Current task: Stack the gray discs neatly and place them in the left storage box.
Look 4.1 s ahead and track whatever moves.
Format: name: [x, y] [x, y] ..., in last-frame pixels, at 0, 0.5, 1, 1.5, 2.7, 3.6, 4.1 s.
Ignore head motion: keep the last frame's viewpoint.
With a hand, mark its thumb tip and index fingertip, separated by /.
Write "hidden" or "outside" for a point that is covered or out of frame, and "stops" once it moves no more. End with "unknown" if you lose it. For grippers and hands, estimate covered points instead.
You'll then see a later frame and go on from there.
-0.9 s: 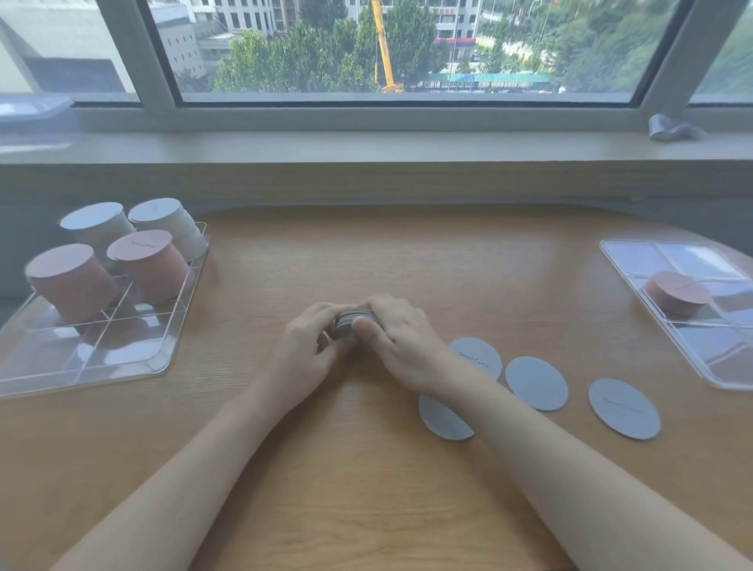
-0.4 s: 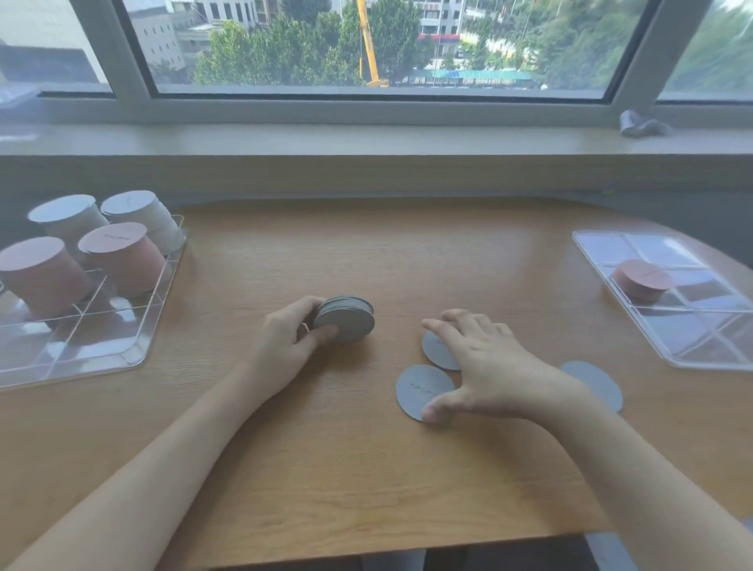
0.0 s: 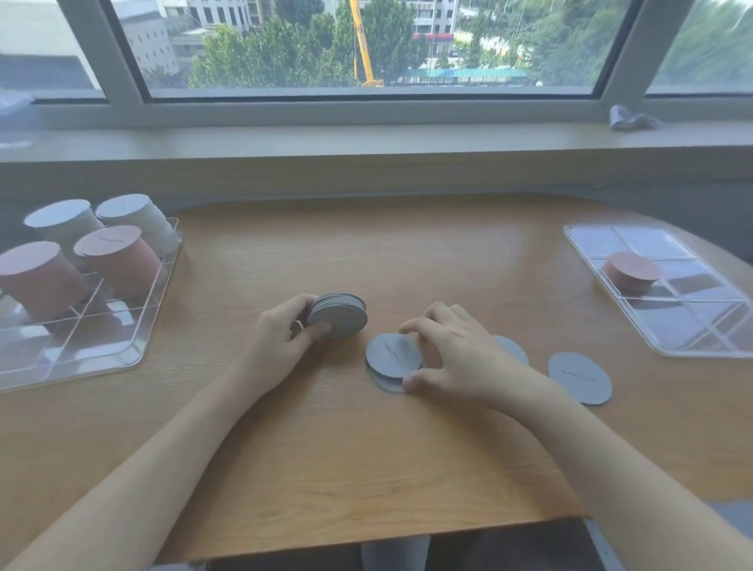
gray disc: [393, 354] [387, 355] [393, 295] hidden hidden hidden hidden
gray disc: [394, 373] [387, 360] [393, 298] hidden hidden hidden hidden
gray disc: [502, 357] [502, 357] [502, 357] [502, 357] [502, 357] [472, 322] [388, 291]
gray disc: [580, 378] [580, 378] [580, 378] [580, 378] [603, 385] [471, 316] [392, 289]
left hand: [327, 325]/[330, 313] [327, 326]/[331, 314] [325, 326]/[335, 309] [336, 325]/[337, 310] [339, 332]/[341, 308] [339, 335]/[344, 311] [330, 326]/[335, 296]
right hand: [398, 377]/[398, 325] [385, 378]/[409, 353] [405, 277]/[416, 300] [340, 320]/[360, 279] [577, 401]/[572, 349] [466, 319]/[472, 309] [397, 293]/[383, 268]

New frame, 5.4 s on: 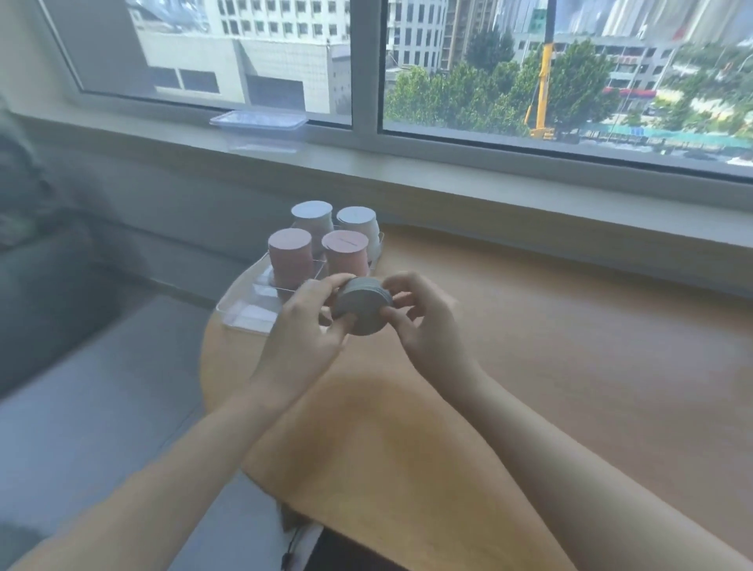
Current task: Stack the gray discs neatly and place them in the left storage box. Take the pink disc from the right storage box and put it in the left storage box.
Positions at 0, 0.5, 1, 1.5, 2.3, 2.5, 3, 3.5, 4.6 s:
stack of gray discs: [362, 306] [259, 286] [267, 301] [261, 302] stops
thick pink disc: outside outside outside outside outside outside outside [750, 379] [325, 308]
left hand: [352, 315]/[359, 277] [241, 285]/[249, 262] [253, 285]/[255, 269] [535, 331]/[541, 323] outside outside outside [719, 379]/[744, 353] [308, 301]/[311, 295]
right hand: [387, 315]/[384, 291] [276, 284]/[269, 266] [282, 288]/[283, 273] [572, 327]/[565, 318] outside outside outside outside [337, 304]/[335, 294]

